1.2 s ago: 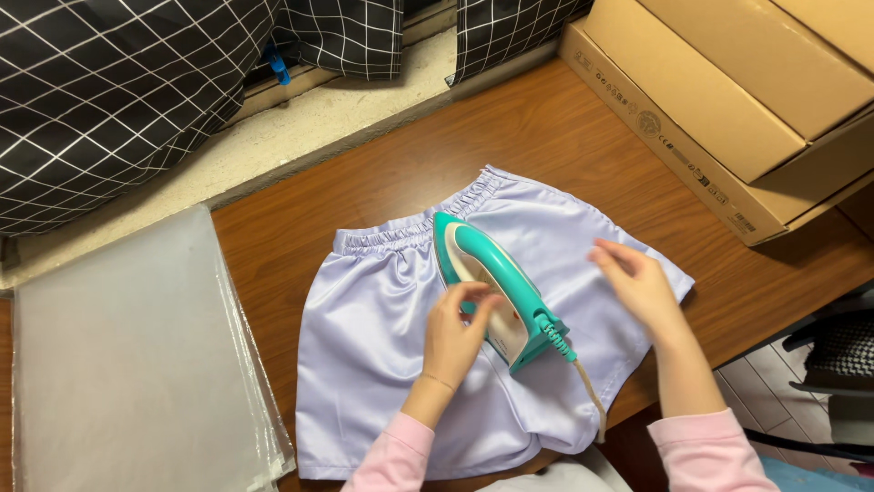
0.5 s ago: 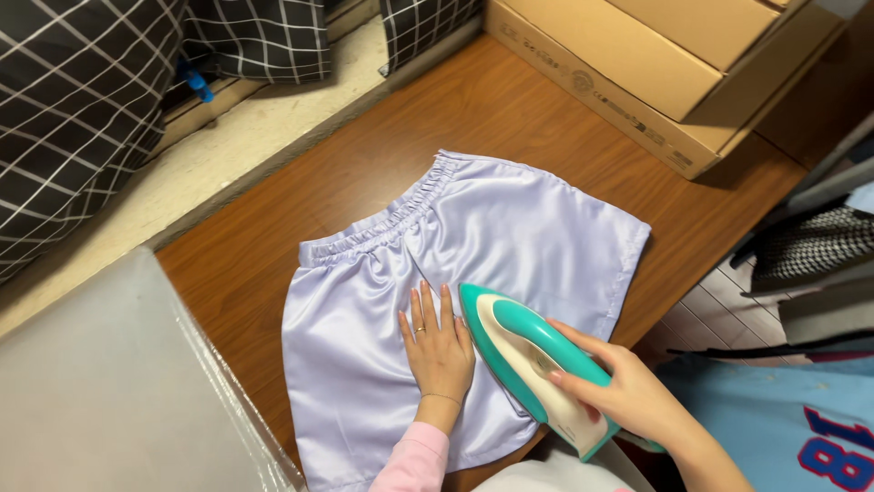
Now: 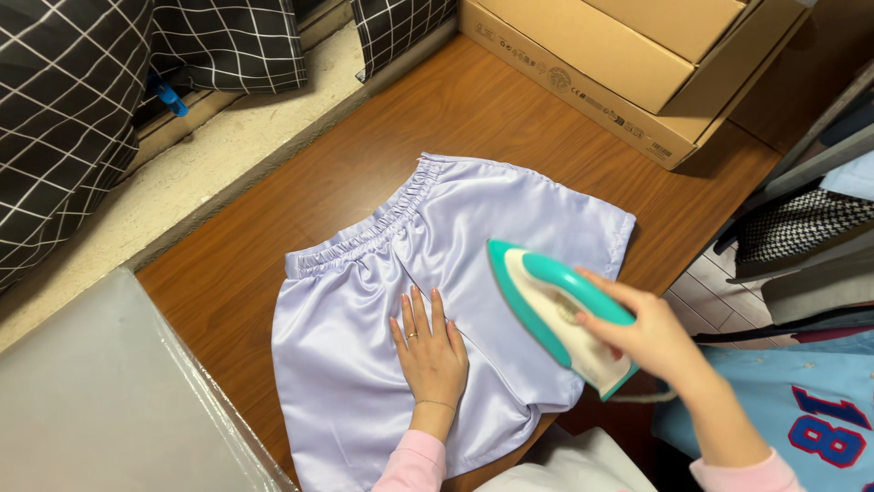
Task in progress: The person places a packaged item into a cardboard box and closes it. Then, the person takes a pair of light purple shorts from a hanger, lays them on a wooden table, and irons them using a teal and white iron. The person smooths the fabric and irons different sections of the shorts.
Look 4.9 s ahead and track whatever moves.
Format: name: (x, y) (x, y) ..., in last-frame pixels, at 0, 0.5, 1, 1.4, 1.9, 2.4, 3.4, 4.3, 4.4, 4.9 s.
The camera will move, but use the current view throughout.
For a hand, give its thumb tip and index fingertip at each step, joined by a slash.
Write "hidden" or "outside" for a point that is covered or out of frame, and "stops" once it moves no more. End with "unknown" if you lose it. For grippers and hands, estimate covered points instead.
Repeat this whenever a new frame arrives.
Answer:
teal and white iron: (567, 314) (601, 238) (598, 227) (575, 250) (519, 328) (416, 292) (351, 301) (436, 266) (437, 267) (456, 302)
left hand: (450, 325)/(434, 291) (446, 311)/(432, 277) (593, 237)/(579, 218) (635, 251)/(620, 247) (579, 344)/(567, 338) (450, 283)/(448, 298) (332, 308)/(330, 296) (368, 308)/(341, 296) (387, 276)/(374, 265) (470, 277)/(477, 291)
right hand: (578, 321)/(575, 276) (613, 232)/(610, 191) (654, 180)/(601, 200) (619, 203)/(595, 215) (572, 252)/(590, 223) (583, 253)/(595, 222) (405, 286)/(416, 247) (459, 259)/(453, 232) (494, 249)/(489, 229) (513, 274)/(507, 249)

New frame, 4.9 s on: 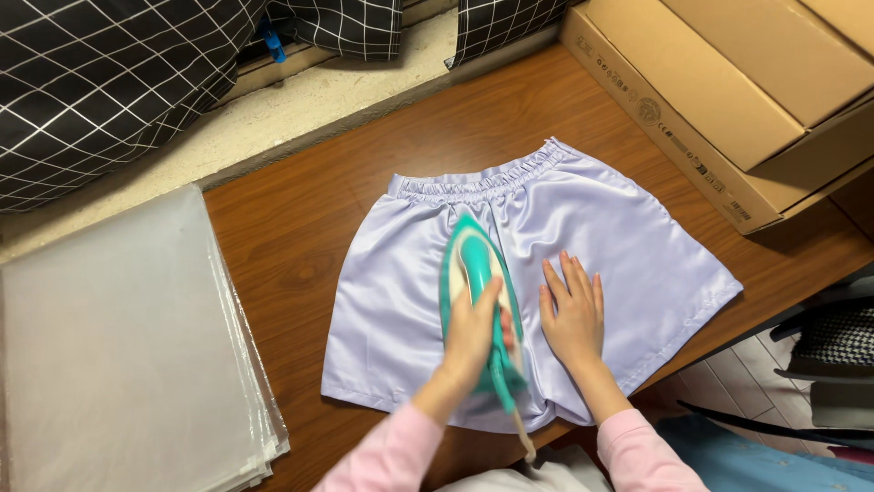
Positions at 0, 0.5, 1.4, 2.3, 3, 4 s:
teal and white iron: (478, 298) (487, 366) (356, 369) (488, 382) (719, 327) (797, 268)
left hand: (498, 277)/(501, 294) (516, 379)/(512, 398) (313, 335)/(322, 332) (357, 338)/(355, 311) (409, 269)/(395, 240) (387, 270)/(371, 246)
right hand: (543, 290)/(544, 264) (545, 292)/(546, 266) (439, 320)/(449, 287) (486, 394)/(487, 382) (727, 390)/(736, 353) (746, 320)/(771, 296)

